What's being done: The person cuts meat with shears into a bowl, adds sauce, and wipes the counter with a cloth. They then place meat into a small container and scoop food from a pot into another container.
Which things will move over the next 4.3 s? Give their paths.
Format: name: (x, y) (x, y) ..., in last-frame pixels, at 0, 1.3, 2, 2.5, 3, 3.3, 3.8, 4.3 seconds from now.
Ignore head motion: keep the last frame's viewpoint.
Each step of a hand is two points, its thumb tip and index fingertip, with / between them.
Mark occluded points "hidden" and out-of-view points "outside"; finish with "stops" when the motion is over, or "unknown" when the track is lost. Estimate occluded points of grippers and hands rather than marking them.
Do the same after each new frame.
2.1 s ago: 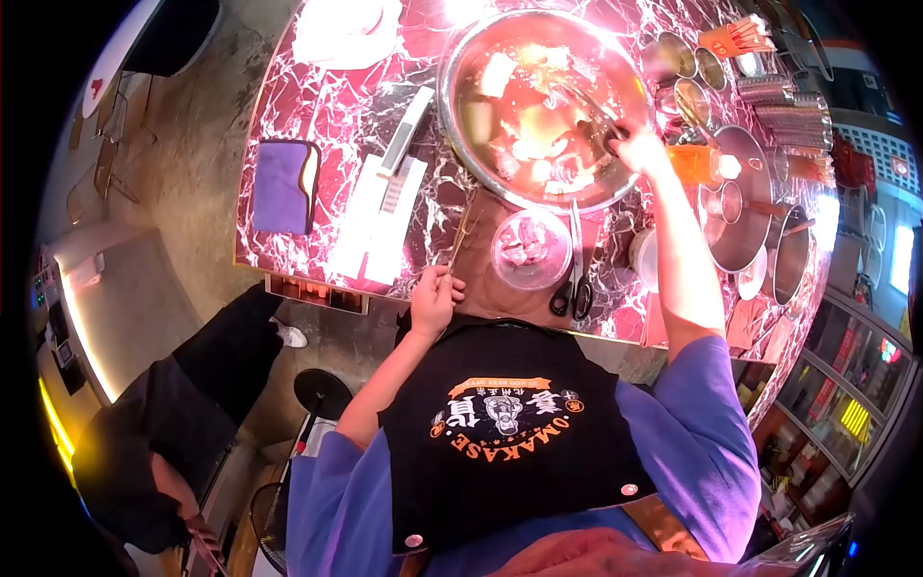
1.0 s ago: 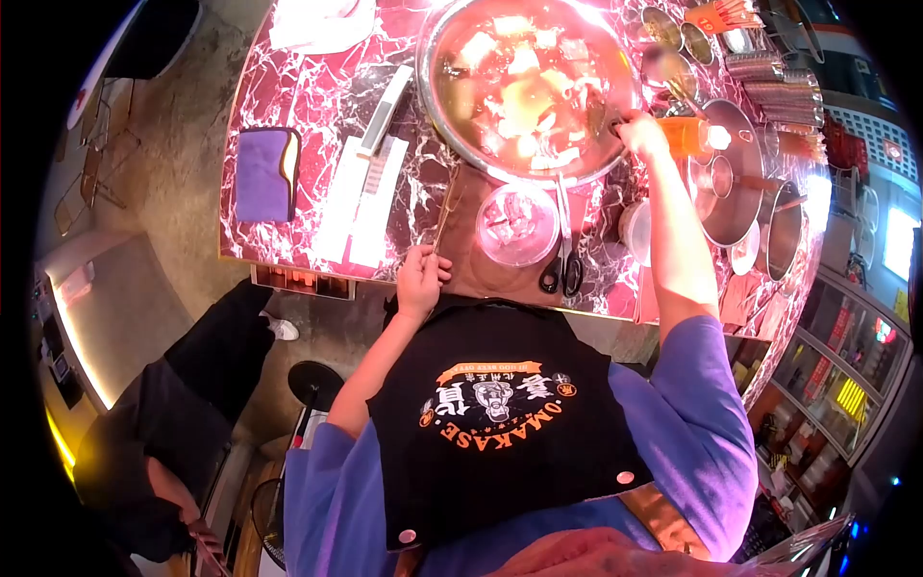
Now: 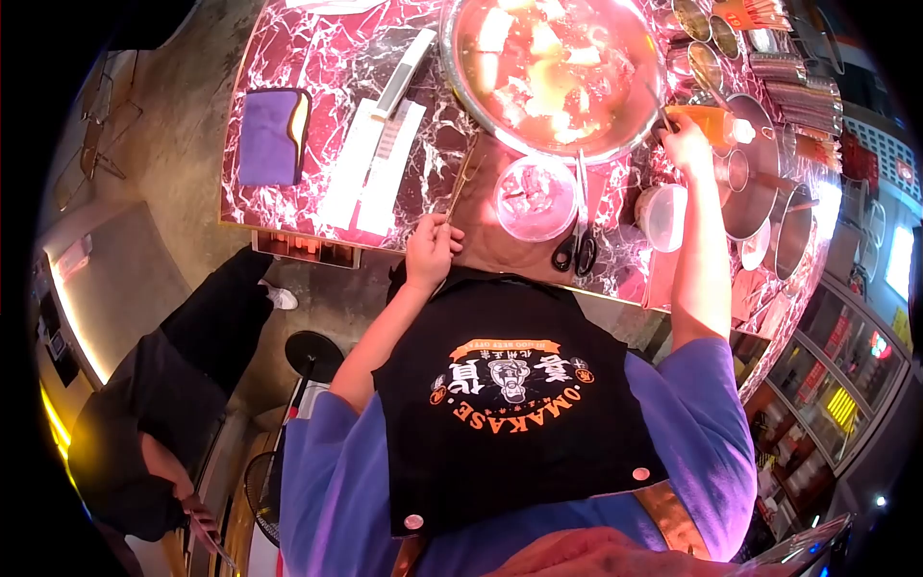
black-handled kitchen shears: (663, 117) (610, 137) (617, 124) (612, 142) (655, 264) (690, 334) (680, 422) (728, 406)
clear plastic bowl of meat: (535, 199) (535, 199) (535, 199) (535, 199) (535, 199) (545, 198) (742, 332) (788, 319)
thin two-pronged metal fork: (461, 179) (462, 180) (461, 180) (460, 181) (499, 180) hidden hidden hidden
left hand: (446, 226)/(449, 222) (447, 227)/(450, 222) (446, 226)/(449, 222) (446, 226)/(449, 222) (498, 208)/(490, 207) (513, 203)/(511, 212) (739, 329)/(735, 328) (784, 318)/(781, 314)
right hand: (661, 128)/(669, 117) (620, 154)/(619, 139) (636, 139)/(634, 126) (622, 158)/(617, 130) (645, 275)/(661, 248) (672, 357)/(690, 342) (670, 426)/(679, 423) (719, 413)/(725, 409)

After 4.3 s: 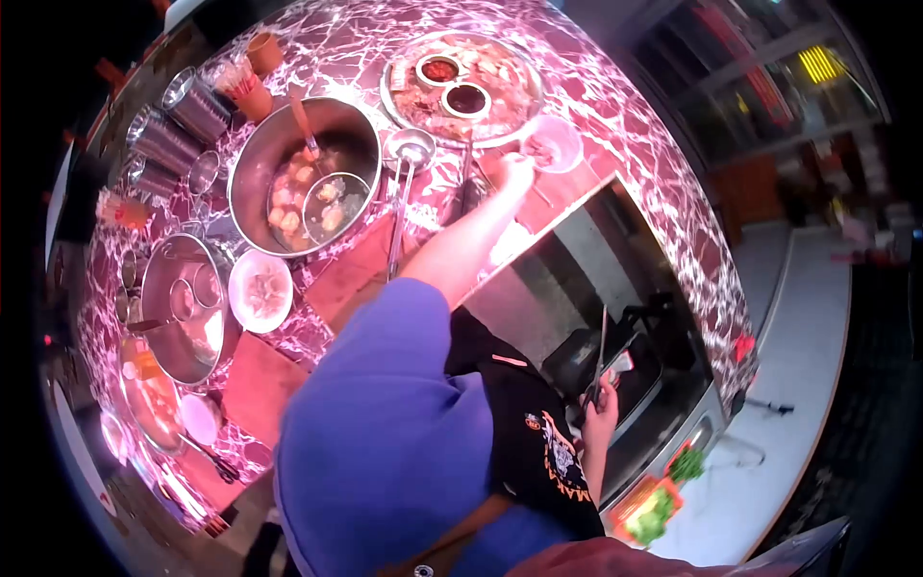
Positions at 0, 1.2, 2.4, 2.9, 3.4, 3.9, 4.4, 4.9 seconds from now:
black-handled kitchen shears: (598, 372) (457, 59) (455, 27) (440, 40) (434, 34) (436, 33) (435, 37) (430, 44)
thin two-pronged metal fork: hidden (416, 106) hidden (391, 89) (412, 76) (414, 72) stops
left hand: (531, 161)/(526, 163) (428, 117)/(420, 115) (401, 79)/(401, 80) (398, 94)/(400, 94) (422, 89)/(418, 89) (424, 82)/(420, 81) (423, 82)/(419, 81) (417, 83)/(414, 81)
right hand: (585, 403)/(598, 381) (488, 56)/(466, 53) (466, 26)/(440, 20) (455, 39)/(431, 33) (456, 36)/(434, 32) (462, 32)/(438, 27) (458, 36)/(436, 32) (455, 43)/(433, 39)

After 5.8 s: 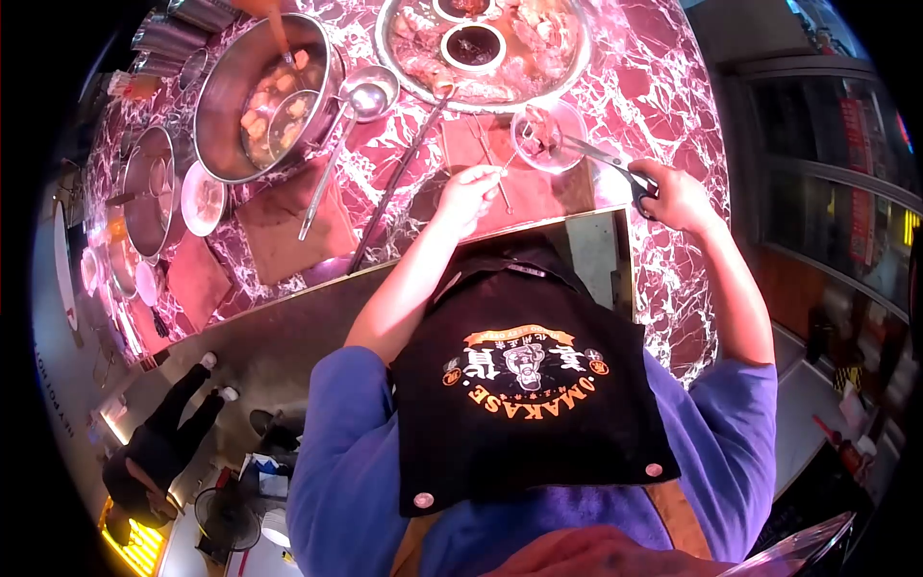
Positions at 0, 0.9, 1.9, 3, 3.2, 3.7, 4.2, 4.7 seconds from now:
black-handled kitchen shears: (620, 170) (630, 168) (631, 163) (588, 85) (532, 146) (237, 234) (180, 316) (167, 317)
clear plastic bowl of meat: (548, 136) (548, 136) (548, 136) (343, 259) (299, 311) (256, 383) (187, 377) (136, 334)
thin two-pronged metal fork: (515, 153) (534, 156) (499, 139) (300, 283) (273, 333) (251, 409) (184, 400) (138, 346)
left hand: (497, 175)/(504, 175) (511, 187)/(517, 185) (499, 165)/(497, 164) (339, 297)/(341, 298) (300, 341)/(303, 345) (269, 403)/(272, 405) (199, 397)/(201, 398) (144, 350)/(145, 352)
right hand: (650, 198)/(634, 165) (659, 204)/(645, 171) (669, 197)/(653, 163) (578, 108)/(590, 92) (514, 139)/(520, 125) (227, 270)/(208, 249) (179, 332)/(170, 322) (163, 332)/(155, 320)

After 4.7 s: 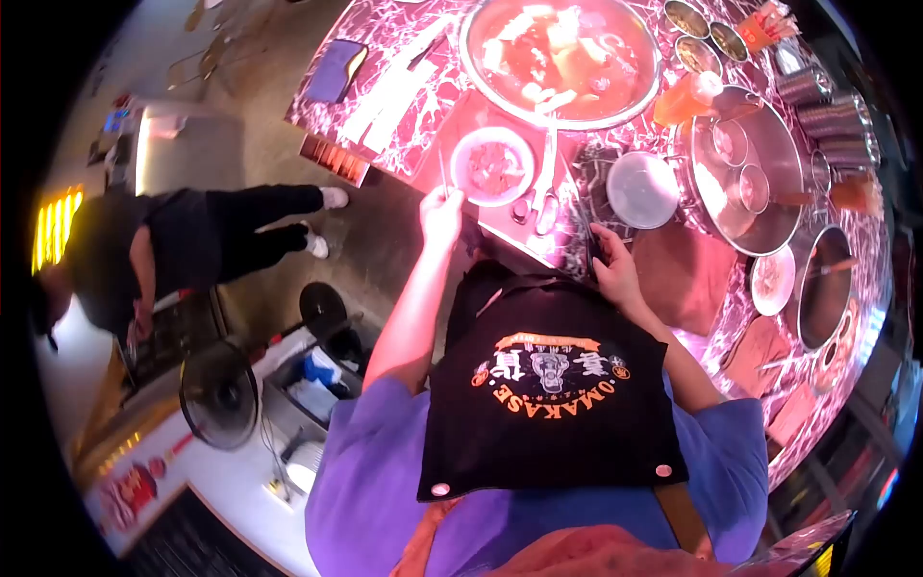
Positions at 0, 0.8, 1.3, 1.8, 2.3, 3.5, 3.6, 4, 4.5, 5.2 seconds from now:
black-handled kitchen shears: (591, 238) (525, 193) (551, 184) stops
clear plastic bowl of meat: (492, 166) (505, 151) (495, 143) stops
thin two-pronged metal fork: (443, 166) (481, 122) stops
wooden-handled strainer basket: (728, 141) (728, 141) (728, 141) (731, 127) (716, 131) (753, 147) (750, 145) (732, 130) (730, 123) (728, 117)
left hand: (458, 191)/(460, 198) (453, 140)/(462, 131) (453, 157)/(456, 129) (473, 165)/(458, 134) (475, 158)/(457, 134) (466, 161)/(457, 128) (467, 161)/(458, 128) (468, 165)/(458, 130) (468, 163)/(456, 129) (462, 157)/(454, 126)
right hand: (592, 261)/(591, 228) (508, 204)/(527, 186) (647, 182)/(646, 179) (755, 135)/(754, 139) (734, 145)/(737, 154) (749, 190)/(753, 199) (746, 189)/(750, 197) (745, 159)/(749, 166) (756, 133)/(753, 142) (747, 162)/(746, 161)

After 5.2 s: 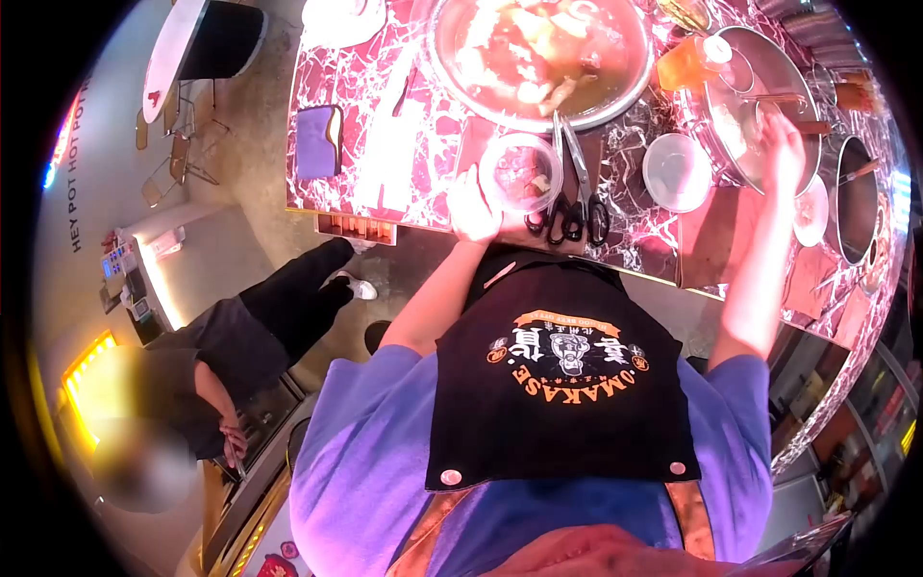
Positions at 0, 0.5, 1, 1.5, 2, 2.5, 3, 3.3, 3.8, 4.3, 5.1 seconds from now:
left hand: (491, 193)/(471, 165) (483, 201)/(472, 173) (472, 214)/(470, 185) (474, 211)/(472, 179) (473, 212)/(471, 177) (475, 212)/(479, 184) unknown
right hand: (769, 119)/(766, 115) (555, 184)/(559, 190) (561, 194)/(561, 194) (553, 221)/(549, 221) (523, 230)/(520, 235) (522, 231)/(522, 236) (522, 231)/(521, 237) (521, 230)/(521, 236) (522, 231)/(521, 233) (522, 231)/(520, 235) (521, 320)/(521, 313)

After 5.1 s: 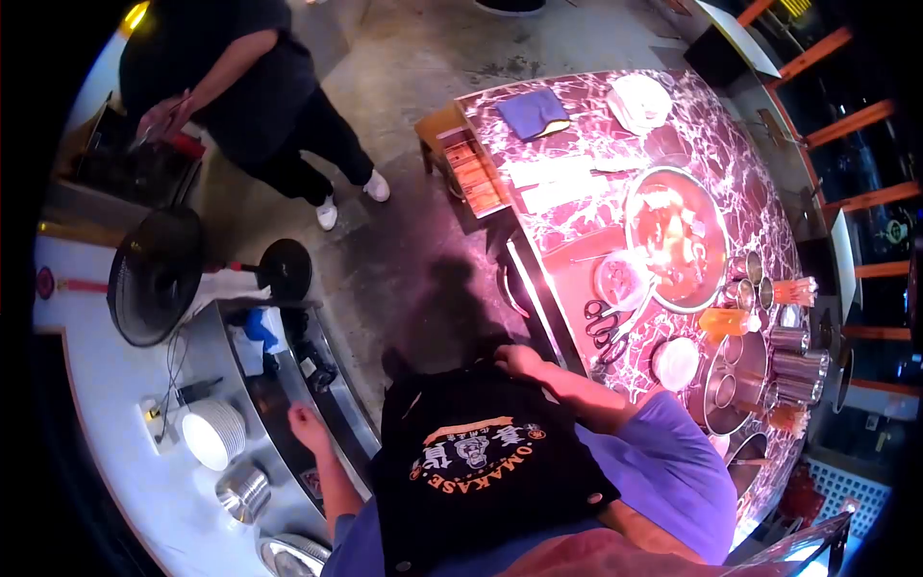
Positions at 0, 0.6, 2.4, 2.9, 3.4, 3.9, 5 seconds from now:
small clear lidded sauce cup: hidden hidden (317, 403) (603, 542) (662, 541) (680, 536) (736, 513)
metal sauce spoon: hidden hidden hidden hidden hidden (731, 517) (746, 529)
left hand: (304, 406)/(300, 400) (144, 453)/(144, 451) (320, 397)/(329, 388) (609, 538)/(605, 539) (671, 538)/(665, 538) (688, 531)/(684, 528) (742, 509)/(739, 506)
right hand: (498, 362)/(497, 358) (424, 359)/(428, 357) (489, 474)/(495, 465) (604, 548)/(604, 551) (667, 556)/(662, 555) (732, 517)/(728, 517) (749, 539)/(748, 536)

